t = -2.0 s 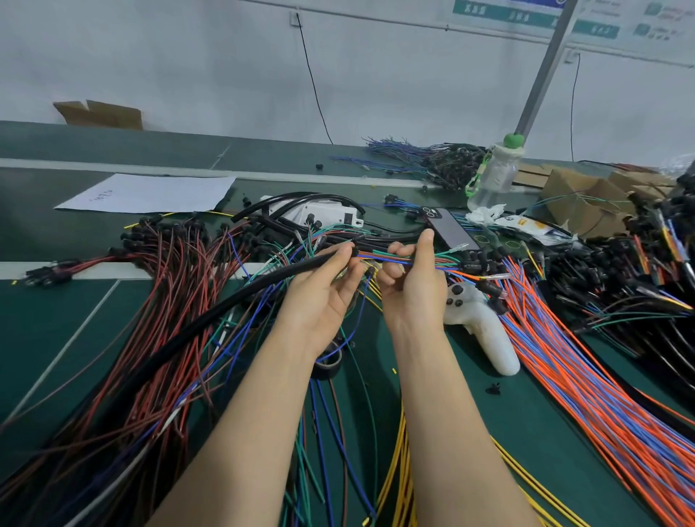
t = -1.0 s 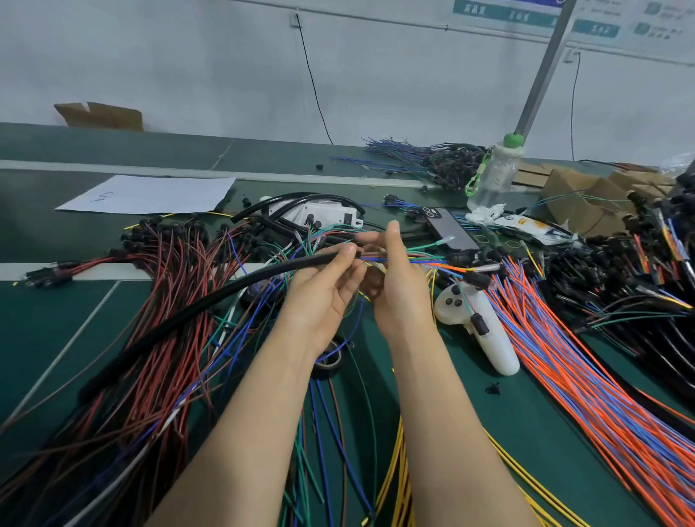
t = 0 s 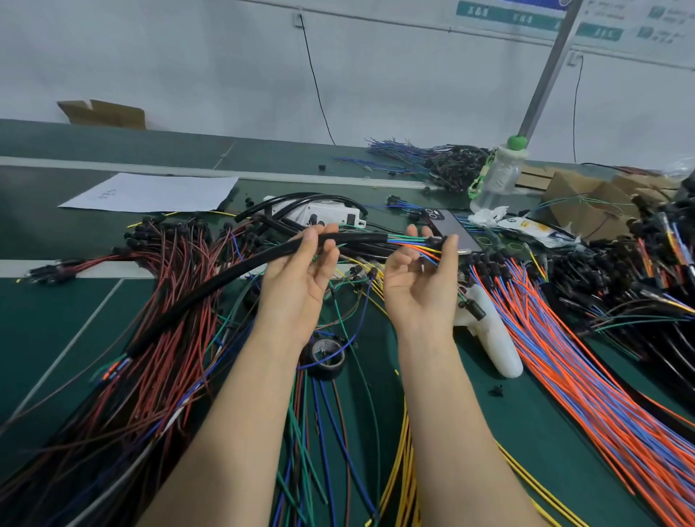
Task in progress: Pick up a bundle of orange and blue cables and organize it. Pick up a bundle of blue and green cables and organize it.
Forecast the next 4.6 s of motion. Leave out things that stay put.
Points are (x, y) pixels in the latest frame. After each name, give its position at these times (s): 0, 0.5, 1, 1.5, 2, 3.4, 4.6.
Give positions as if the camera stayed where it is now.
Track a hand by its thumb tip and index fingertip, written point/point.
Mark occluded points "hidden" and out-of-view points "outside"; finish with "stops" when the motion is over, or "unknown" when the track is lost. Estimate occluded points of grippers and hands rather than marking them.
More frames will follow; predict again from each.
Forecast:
black-sleeved harness of orange and blue cables: (277, 252) (252, 253) (330, 222) (396, 146) (648, 89) hidden hidden
bundle of blue, green and multicolored wires: hidden hidden hidden hidden hidden (269, 327) (316, 334)
left hand: (312, 231)/(329, 227) (325, 229)/(346, 238) (336, 217)/(334, 228) (416, 131)/(387, 166) (631, 84)/(654, 87) (241, 280)/(232, 279) (319, 303)/(315, 285)
right hand: (444, 230)/(423, 230) (408, 226)/(384, 229) (461, 210)/(437, 209) (482, 164)/(421, 175) (687, 171)/(662, 158) (306, 291)/(319, 277) (380, 252)/(366, 255)

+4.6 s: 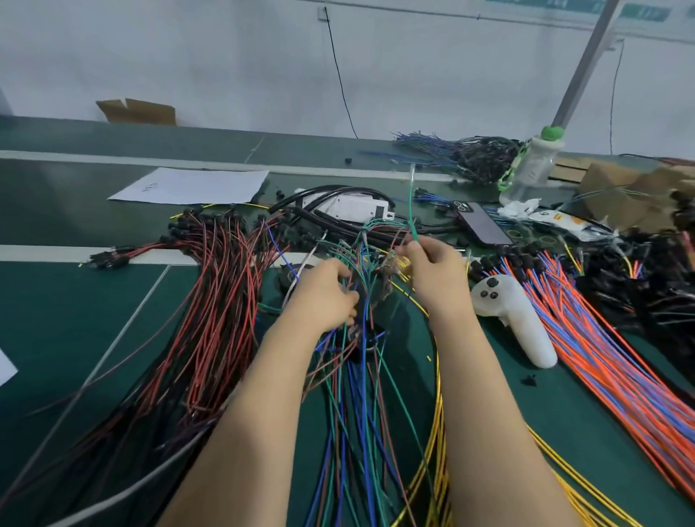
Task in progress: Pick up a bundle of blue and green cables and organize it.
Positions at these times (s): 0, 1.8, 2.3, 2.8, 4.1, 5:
bundle of blue, green and multicolored wires: (350, 321) (344, 312) (324, 162) (347, 271) (359, 310) (350, 304)
bunch of green, blue and brown wires: (413, 244) (459, 283) (455, 276) (355, 367) hidden hidden
left hand: (352, 291)/(348, 274) (354, 314)/(345, 276) (316, 63)/(334, 75) (360, 155)/(390, 168) (375, 276)/(382, 283) (368, 257)/(374, 265)
right hand: (413, 242)/(398, 245) (435, 213)/(421, 210) (446, 203)/(442, 193) (328, 290)/(333, 285) (392, 250)/(385, 265) (375, 252)/(378, 266)

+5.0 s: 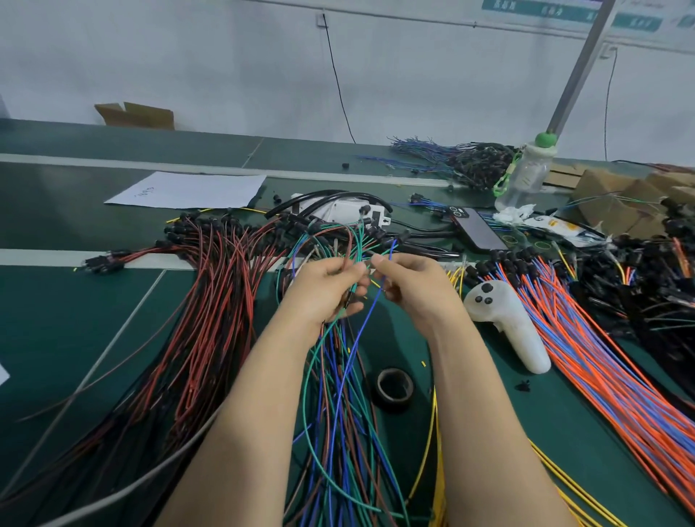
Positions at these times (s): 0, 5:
bundle of blue, green and multicolored wires: (345, 310) (309, 295)
left hand: (363, 263)/(369, 270) (304, 210)/(327, 217)
right hand: (370, 257)/(373, 272) (396, 197)/(390, 201)

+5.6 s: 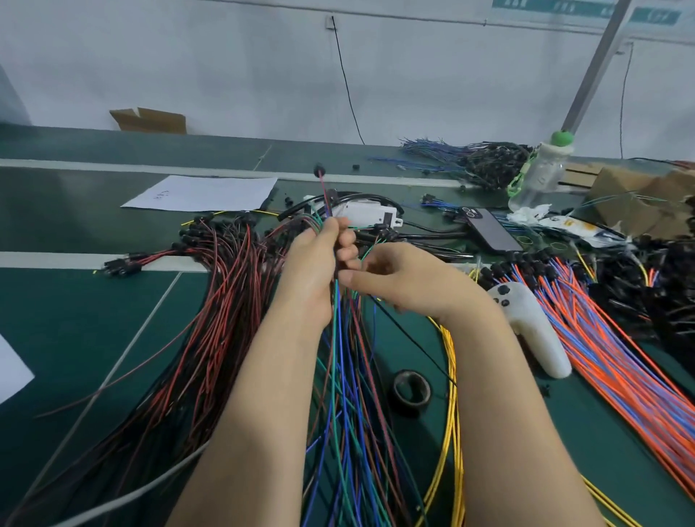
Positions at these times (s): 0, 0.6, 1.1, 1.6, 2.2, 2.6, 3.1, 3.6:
bundle of blue, green and multicolored wires: (338, 299) (300, 285) (330, 295) (356, 305) (317, 283) (312, 292) (370, 317) (381, 306)
left hand: (332, 219)/(349, 221) (321, 199)/(318, 191) (345, 196)/(357, 192) (367, 250)/(382, 248) (303, 192)/(316, 198) (308, 205)/(315, 211) (405, 261)/(416, 276) (400, 239)/(416, 281)
right hand: (335, 276)/(365, 286) (368, 237)/(369, 264) (405, 309)/(423, 302) (442, 216)/(441, 219) (345, 270)/(351, 292) (320, 269)/(344, 300) (399, 235)/(397, 269) (405, 229)/(388, 247)

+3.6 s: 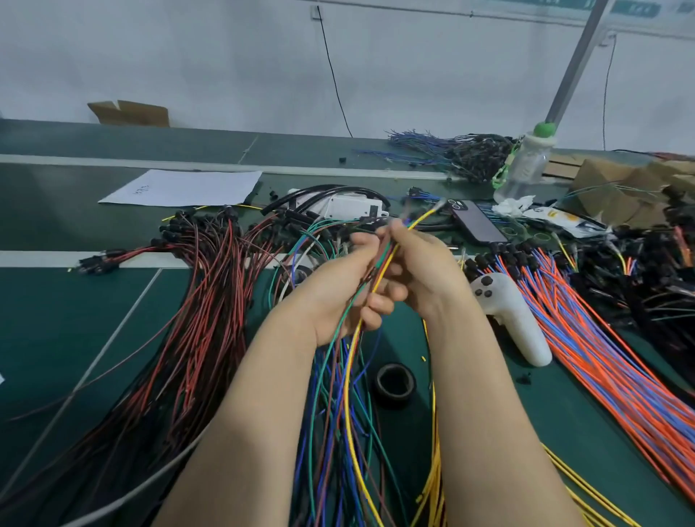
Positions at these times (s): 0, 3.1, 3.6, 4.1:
bundle of blue, green and multicolored wires: (364, 299) (473, 262) stops
left hand: (382, 231)/(398, 273) (343, 281)/(349, 275) (338, 276)/(346, 272) (344, 296)/(353, 293)

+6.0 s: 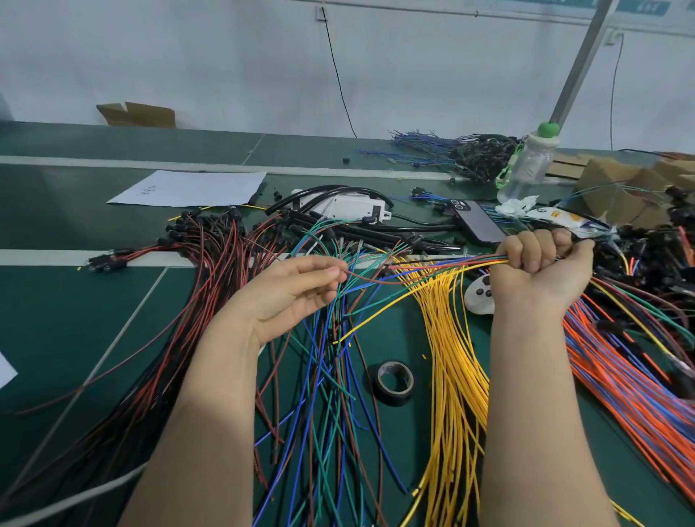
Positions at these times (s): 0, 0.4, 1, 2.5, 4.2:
left hand: (338, 276)/(348, 269) (335, 263)/(351, 255) (328, 254)/(342, 251) (324, 248)/(327, 238) (348, 271)/(353, 275)

